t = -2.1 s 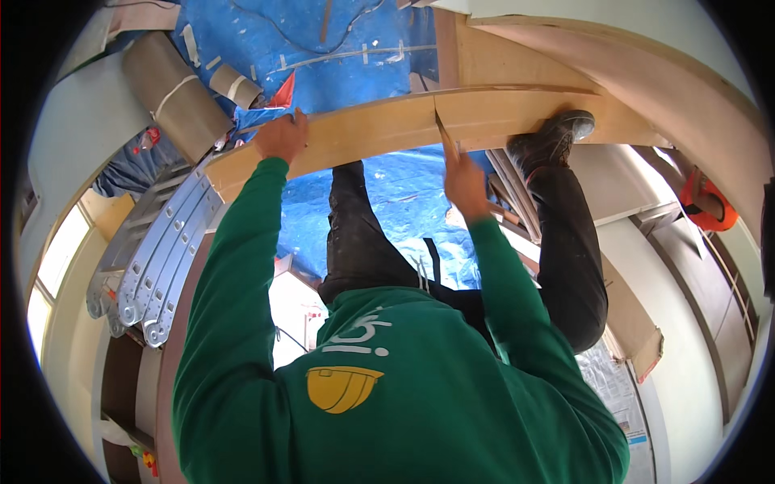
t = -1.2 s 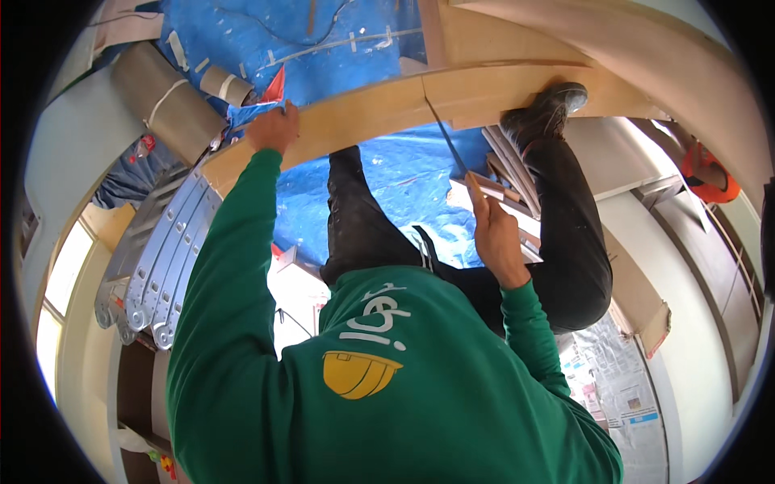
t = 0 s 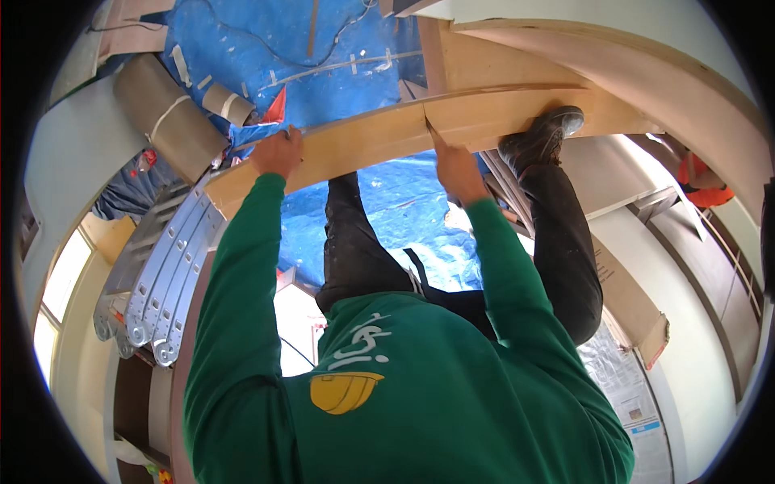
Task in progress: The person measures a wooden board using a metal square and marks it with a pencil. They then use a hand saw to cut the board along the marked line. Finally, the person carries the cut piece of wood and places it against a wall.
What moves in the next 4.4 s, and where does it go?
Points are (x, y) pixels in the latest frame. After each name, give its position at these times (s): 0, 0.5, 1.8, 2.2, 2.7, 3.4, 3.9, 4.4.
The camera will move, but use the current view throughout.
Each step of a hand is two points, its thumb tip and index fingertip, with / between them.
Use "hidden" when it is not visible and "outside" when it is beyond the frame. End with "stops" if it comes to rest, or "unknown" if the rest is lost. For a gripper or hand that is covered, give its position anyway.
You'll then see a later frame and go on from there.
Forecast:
hand saw with orange handle: (434, 134) (431, 127) (470, 207) (441, 157) (436, 148) (473, 211) (459, 191) (458, 184)
right hand: (439, 155)/(439, 150) (432, 141)/(433, 135) (478, 224)/(471, 197) (451, 181)/(446, 157) (448, 169)/(444, 157) (479, 225)/(471, 198) (467, 213)/(462, 185) (471, 205)/(461, 183)

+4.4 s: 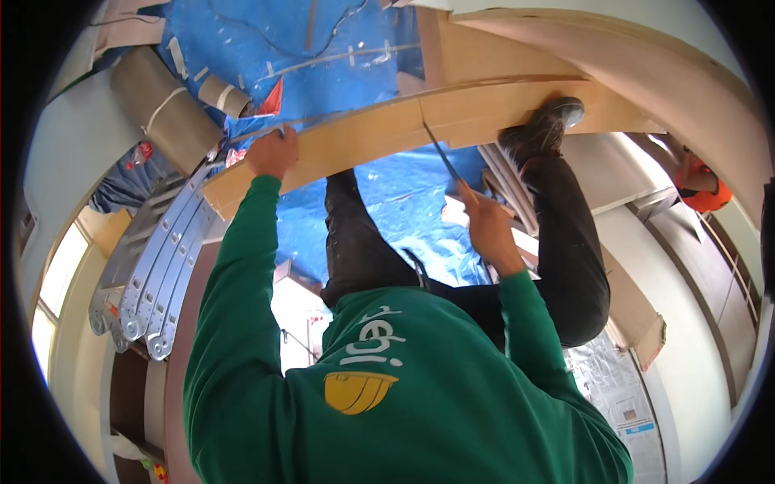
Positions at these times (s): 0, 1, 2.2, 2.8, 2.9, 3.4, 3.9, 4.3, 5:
hand saw with orange handle: (457, 180) (432, 131) (468, 186) (435, 131) (431, 128) (435, 135) (433, 131) (447, 166) (434, 136)
white pencil: (247, 136) (247, 136) (250, 132) (259, 127) (256, 130) (257, 128) (259, 126) (267, 124) (269, 126)
right hand: (468, 203)/(460, 180) (430, 133)/(434, 154) (480, 203)/(482, 217) (444, 157)/(443, 140) (440, 148)/(440, 135) (444, 166)/(443, 148) (439, 156)/(438, 135) (453, 184)/(450, 163) (440, 158)/(441, 154)

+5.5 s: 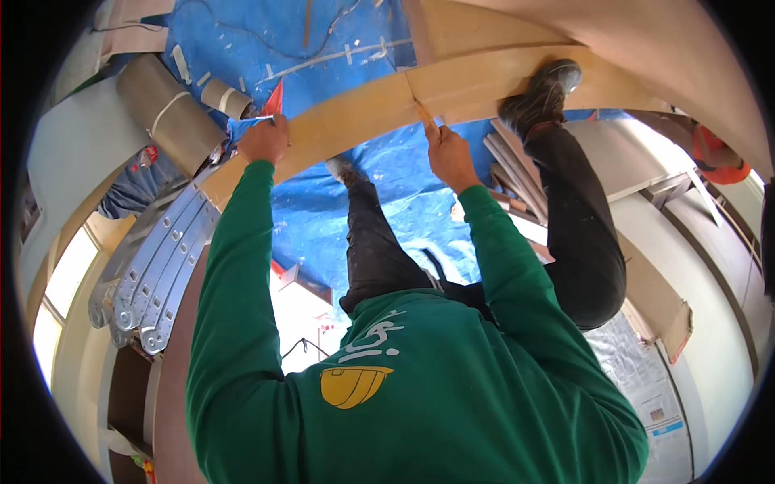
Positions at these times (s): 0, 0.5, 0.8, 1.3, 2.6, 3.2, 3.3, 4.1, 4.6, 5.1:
hand saw with orange handle: (424, 114) (424, 110) (467, 169) (466, 169) (426, 115) (435, 124) (461, 151) (426, 116) (427, 119) (436, 134)
right hand: (432, 130)/(435, 135) (434, 135)/(435, 128) (479, 199)/(473, 172) (482, 197)/(476, 191) (431, 134)/(439, 152) (450, 149)/(439, 130) (475, 177)/(461, 150) (437, 143)/(433, 131) (439, 148)/(437, 143) (442, 155)/(440, 141)

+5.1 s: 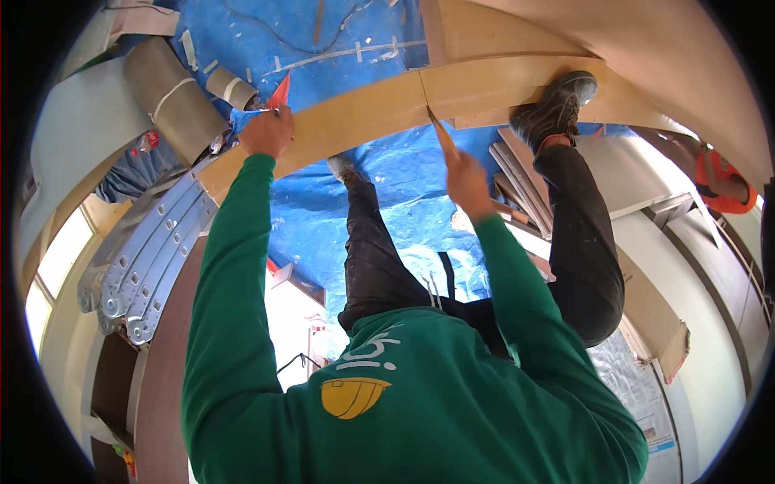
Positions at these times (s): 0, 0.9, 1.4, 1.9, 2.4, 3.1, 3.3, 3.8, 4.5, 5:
hand saw with orange handle: (443, 137) (434, 121) (455, 160) (438, 131) (438, 131) (470, 193) (436, 120) (435, 119) (441, 142) (438, 133)
left hand: (283, 105)/(275, 123) (306, 96)/(292, 107) (319, 92)/(309, 109) (319, 92)/(309, 105) (321, 90)/(311, 103) (320, 93)/(311, 111) (325, 95)/(313, 100) (325, 90)/(314, 102) stops
right hand: (449, 159)/(448, 145) (438, 128)/(441, 144) (461, 182)/(456, 158) (445, 150)/(449, 149) (445, 153)/(446, 135) (470, 206)/(467, 178) (441, 143)/(445, 131) (440, 145)/(444, 139) (443, 160)/(451, 160) (437, 150)/(444, 153)

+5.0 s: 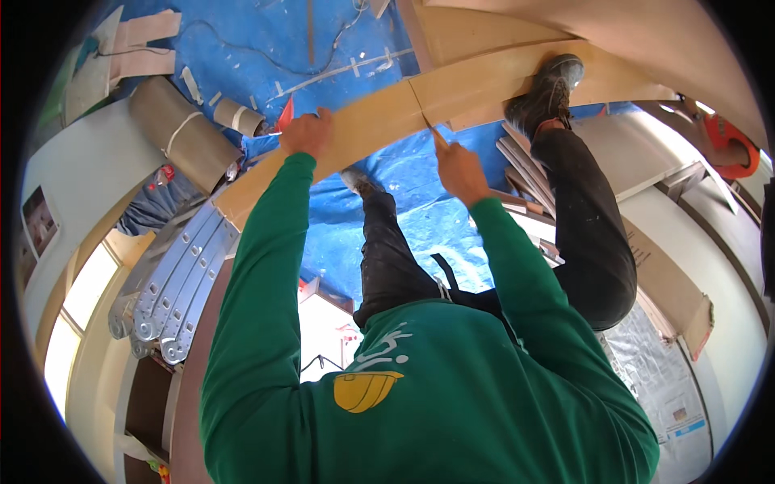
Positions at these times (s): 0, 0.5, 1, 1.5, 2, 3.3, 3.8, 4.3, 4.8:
hand saw with orange handle: (437, 138) (433, 129) (435, 133) (436, 135) (437, 134) (470, 192) (455, 204) outside outside
light wooden board piece: (323, 145) (324, 147) (324, 146) (324, 144) (323, 143) (320, 146) (317, 173) (290, 227) (283, 224)
left hand: (321, 111)/(314, 121) (317, 121)/(312, 113) (327, 107)/(319, 121) (323, 108)/(315, 122) (323, 115)/(312, 125) (316, 114)/(309, 116) (289, 151)/(284, 169) (254, 233)/(256, 232) (260, 256)/(265, 255)
right hand: (438, 154)/(446, 156) (438, 147)/(447, 150) (440, 144)/(445, 145) (434, 148)/(446, 152) (433, 145)/(447, 156) (469, 200)/(473, 195) (449, 206)/(459, 208) (471, 426)/(456, 422) outside

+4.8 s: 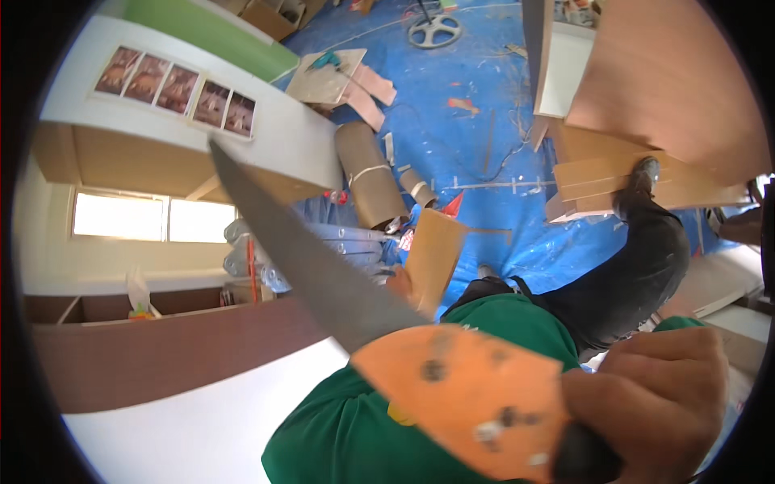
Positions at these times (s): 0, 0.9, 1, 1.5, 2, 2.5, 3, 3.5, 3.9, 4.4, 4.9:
hand saw with orange handle: (406, 345) (692, 266) (689, 246) (665, 192) (663, 178) (663, 178) (663, 178) (663, 178) hidden hidden hidden
light wooden board piece: (432, 257) (438, 244) (442, 242) (451, 234) (477, 192) (414, 143) (375, 120) (424, 38) (439, 16) (453, 19) (465, 18)
left hand: (401, 267)/(400, 276) (418, 229)/(420, 237) (420, 231)/(420, 237) (429, 233)/(422, 242) (436, 196)/(443, 210) (387, 163)/(381, 162) (358, 119)/(359, 117) (404, 48)/(417, 50) (403, 82)/(404, 87) (352, 142)/(353, 148) (368, 122)/(367, 129)
right hand: outside/(464, 450) (667, 277)/(679, 273) (665, 255)/(676, 252) (647, 202)/(653, 201) (611, 173)/(612, 159) (460, 147)/(461, 119) (423, 116)/(428, 91) (431, 31)/(438, 25) (443, 28)/(452, 21) (451, 25)/(463, 20) (465, 23)/(473, 22)

